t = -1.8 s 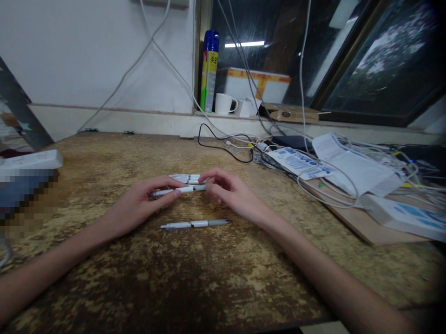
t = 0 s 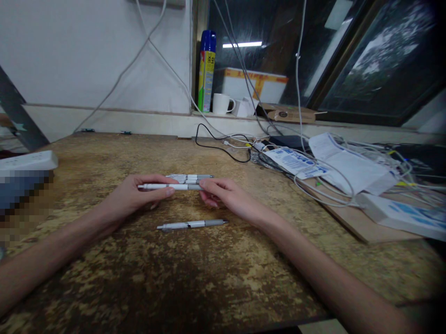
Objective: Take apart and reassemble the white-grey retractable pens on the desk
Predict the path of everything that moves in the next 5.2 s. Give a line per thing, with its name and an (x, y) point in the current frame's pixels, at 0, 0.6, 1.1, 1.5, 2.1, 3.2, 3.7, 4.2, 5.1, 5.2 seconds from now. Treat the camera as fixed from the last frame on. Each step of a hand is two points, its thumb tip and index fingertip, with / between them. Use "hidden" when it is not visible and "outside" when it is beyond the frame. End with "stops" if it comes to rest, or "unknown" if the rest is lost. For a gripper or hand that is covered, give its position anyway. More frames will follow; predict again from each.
white-grey retractable pen: (174, 186) (187, 184) (203, 174) (240, 172) (241, 170) (198, 174) (190, 201) (190, 214) (193, 217) (193, 217)
left hand: (175, 191)/(176, 188) (179, 198)/(183, 204) (179, 195)/(183, 201) (179, 196)/(183, 203) (179, 197)/(182, 203) (181, 197)/(186, 181) (175, 205)/(177, 202) (166, 219)/(173, 214) (166, 188)/(169, 174) (165, 186)/(167, 173)
right hand: (196, 183)/(205, 203) (190, 191)/(190, 181) (226, 153)/(222, 161) (258, 136)/(251, 155) (264, 138)/(258, 151) (204, 179)/(201, 171) (204, 194)/(206, 205) (195, 216)/(197, 218) (215, 184)/(215, 186) (215, 184)/(216, 181)

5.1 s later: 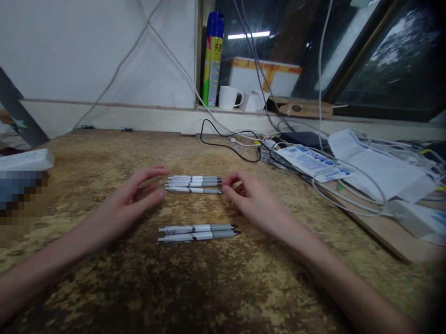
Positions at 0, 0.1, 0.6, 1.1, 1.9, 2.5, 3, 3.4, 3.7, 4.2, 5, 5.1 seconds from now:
left hand: (167, 192)/(171, 175) (167, 191)/(169, 174) (171, 197)/(174, 177) (170, 201)/(173, 180) (170, 209)/(181, 193) (176, 215)/(189, 202) (186, 204)/(195, 193) (202, 192)/(195, 193) (198, 191)/(195, 198) (199, 193)/(187, 209) (199, 193)/(183, 212) (198, 192)/(184, 212)
right hand: (223, 188)/(223, 189) (223, 188)/(224, 183) (223, 188)/(222, 179) (223, 189)/(219, 175) (222, 193)/(222, 186) (220, 193)/(219, 193) (214, 187)/(209, 193) (218, 184)/(220, 199) (215, 186)/(216, 201) (210, 192)/(208, 194) (206, 198)/(204, 195) (206, 196)/(205, 193)

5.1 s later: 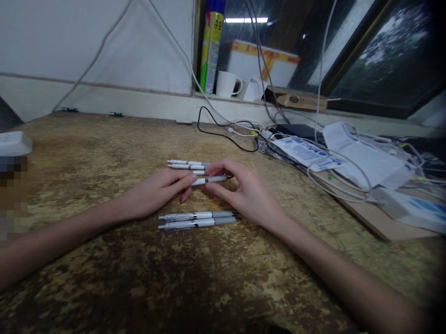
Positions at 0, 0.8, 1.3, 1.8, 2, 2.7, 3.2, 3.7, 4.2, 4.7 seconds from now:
white-grey retractable pen: (197, 182) (192, 176) (191, 173) (192, 176) (193, 172) stops
grey pen grip section: hidden (230, 165) (242, 154) (226, 174) (235, 168) (237, 161) (238, 160) (238, 159) (241, 171) (243, 171)
thin black ink refill: hidden (209, 171) (209, 168) (210, 171) (213, 166) (218, 151) (208, 157) (208, 159) (215, 161) (217, 157)
left hand: (199, 179)/(183, 200) (197, 174)/(202, 176) (197, 175)/(205, 170) (199, 179)/(207, 172) (197, 176)/(203, 171) (195, 171)/(196, 171) stops
right hand: (207, 183)/(206, 180) (218, 172)/(216, 170) (237, 154)/(233, 155) (224, 162)/(224, 179) (234, 152)/(233, 170) (241, 147)/(238, 160) (228, 162)/(228, 164) (229, 161)/(228, 164) (235, 152)/(234, 173) (239, 149)/(239, 171)

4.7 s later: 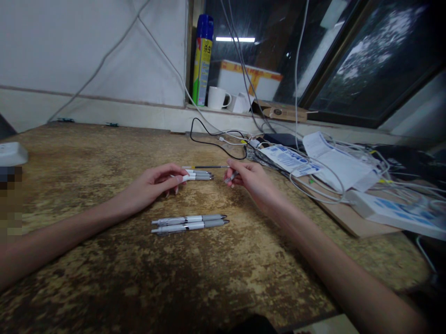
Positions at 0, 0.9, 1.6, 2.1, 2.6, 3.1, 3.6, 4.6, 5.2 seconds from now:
white-grey retractable pen: (183, 179) (183, 180) (183, 183) (183, 182) (187, 183) (190, 189) (189, 187) (188, 189) (182, 170)
grey pen grip section: (230, 178) (229, 179) (218, 175) (222, 168) (208, 178) hidden hidden hidden hidden
thin black ink refill: (207, 166) (204, 174) (199, 179) (199, 178) hidden hidden hidden hidden hidden
left hand: (187, 180)/(189, 180) (188, 181)/(188, 181) (189, 186)/(190, 183) (189, 184)/(190, 182) (189, 186)/(192, 184) (191, 192)/(196, 188) (190, 190)/(194, 186) (189, 194)/(193, 189) (180, 173)/(181, 168)
right hand: (226, 158)/(228, 178) (222, 162)/(225, 181) (220, 167)/(214, 176) (219, 167)/(216, 168) (204, 182)/(201, 180) (200, 182)/(197, 184) (204, 180)/(199, 182) (202, 184)/(220, 204) (204, 174)/(209, 195)

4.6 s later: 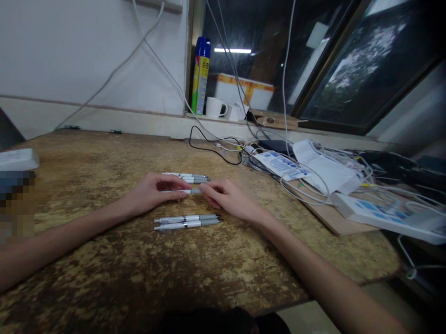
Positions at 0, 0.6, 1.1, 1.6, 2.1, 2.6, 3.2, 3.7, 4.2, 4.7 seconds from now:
white-grey retractable pen: (188, 191) (183, 175) (180, 175) (213, 167) (227, 166) stops
left hand: (189, 196)/(192, 191) (181, 177)/(181, 173) (182, 176)/(185, 177) (184, 180)/(188, 183) (173, 190)/(176, 192) (165, 196)/(169, 198) (164, 202)/(166, 200) stops
right hand: (200, 187)/(216, 204) (202, 178)/(206, 197) (191, 176)/(193, 172) (223, 151)/(223, 152) (251, 139)/(243, 156) (250, 138)/(236, 154) (245, 142)/(239, 150) (244, 141)/(238, 148) (248, 138)/(241, 147) (248, 135)/(238, 146)

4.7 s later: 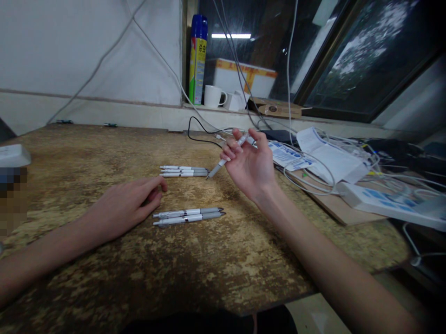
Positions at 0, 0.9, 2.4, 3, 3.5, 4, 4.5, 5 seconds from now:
white-grey retractable pen: (226, 159) (226, 158) (190, 203) (190, 206) stops
left hand: (163, 196)/(164, 195) (163, 196)/(164, 195) (169, 206)/(174, 205) (170, 207)/(173, 209) (169, 229)/(183, 208) (169, 225)/(182, 208) (169, 226)/(182, 211) (170, 226)/(183, 212)
right hand: (250, 121)/(239, 134) (247, 122)/(237, 133) (200, 204)/(202, 206) (201, 187)/(210, 198) (198, 205)/(198, 208) (196, 204)/(193, 208) (203, 179)/(209, 187) (206, 180)/(203, 177)

